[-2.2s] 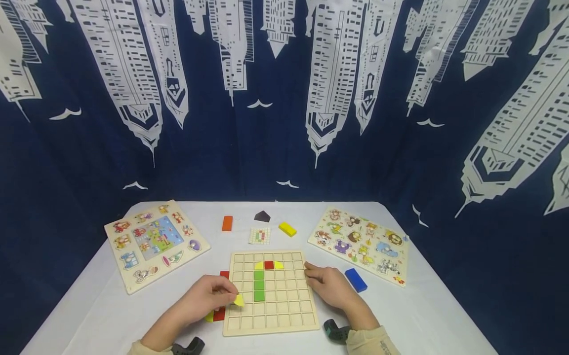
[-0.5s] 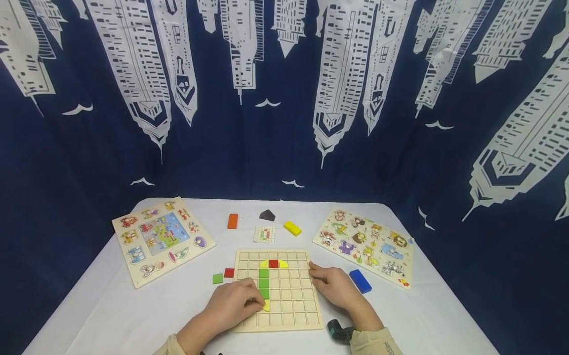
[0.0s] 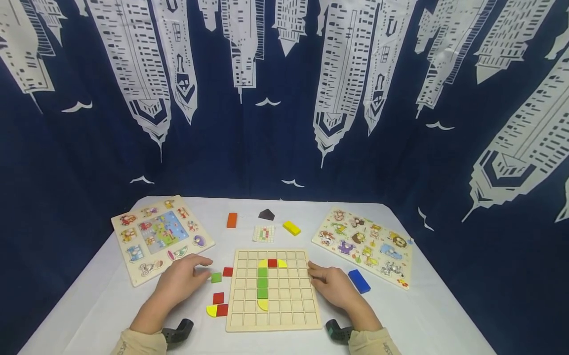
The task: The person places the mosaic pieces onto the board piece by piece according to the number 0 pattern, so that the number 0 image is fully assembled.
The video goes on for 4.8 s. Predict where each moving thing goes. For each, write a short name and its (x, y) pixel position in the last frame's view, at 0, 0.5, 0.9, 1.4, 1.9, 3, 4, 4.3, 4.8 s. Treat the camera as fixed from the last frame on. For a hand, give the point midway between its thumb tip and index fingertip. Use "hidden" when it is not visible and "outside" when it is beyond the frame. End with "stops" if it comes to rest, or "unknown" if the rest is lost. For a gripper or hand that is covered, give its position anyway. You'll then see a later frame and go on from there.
green square mosaic piece: (216, 277) (217, 277) (217, 277) (217, 276) (218, 276) (275, 306) stops
left hand: (218, 270) (222, 277) (223, 277) (222, 277) (224, 275) (282, 310) (250, 267) (231, 263) (233, 274)

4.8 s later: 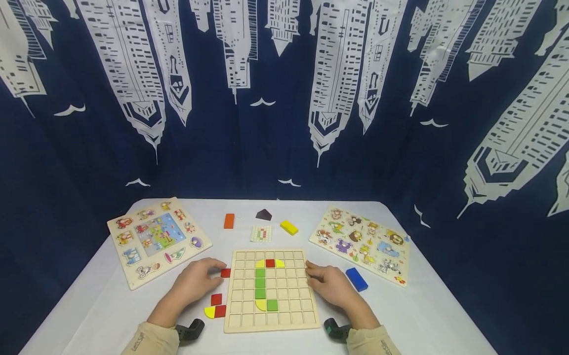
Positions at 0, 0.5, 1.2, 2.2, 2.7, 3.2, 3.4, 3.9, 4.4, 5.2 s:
red square mosaic piece: (226, 273) (225, 274) (225, 272) (275, 273) (280, 275) stops
left hand: (230, 275) (232, 275) (231, 272) (280, 275) (286, 277) (288, 275) (279, 271) (224, 282) (222, 296) (220, 295)

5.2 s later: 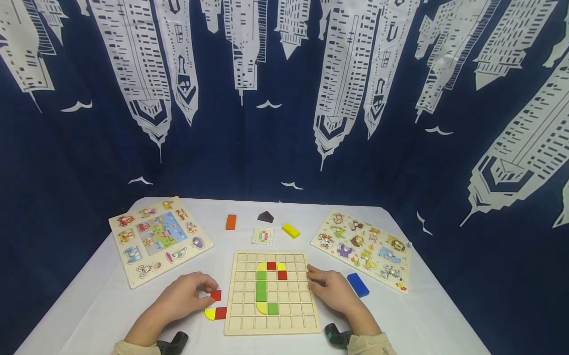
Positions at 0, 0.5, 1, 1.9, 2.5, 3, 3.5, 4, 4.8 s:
red square mosaic piece: (216, 295) (216, 292) (222, 292) (267, 287) (283, 287) stops
left hand: (222, 297) (223, 295) (230, 293) (273, 289) (289, 288) (290, 289) (247, 276) (233, 312) (225, 303)

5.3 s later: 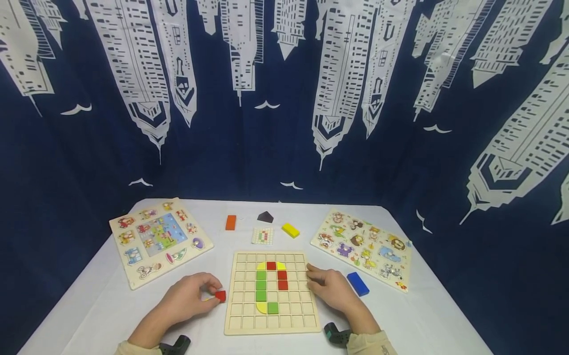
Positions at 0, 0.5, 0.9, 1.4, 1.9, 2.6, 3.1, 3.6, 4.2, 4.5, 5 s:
red square mosaic piece: (220, 296) (255, 299) (276, 297) (285, 297) stops
yellow quarter-circle mosaic piece: (206, 304) (206, 305) (205, 306) (205, 306) (205, 306) (207, 303) (211, 299) (211, 299) (221, 294) (237, 297) (276, 309)
left hand: (227, 297) (260, 300) (282, 297) (289, 300) (282, 297) (213, 303) (218, 302) (217, 300) (227, 296) (243, 300) (282, 312)

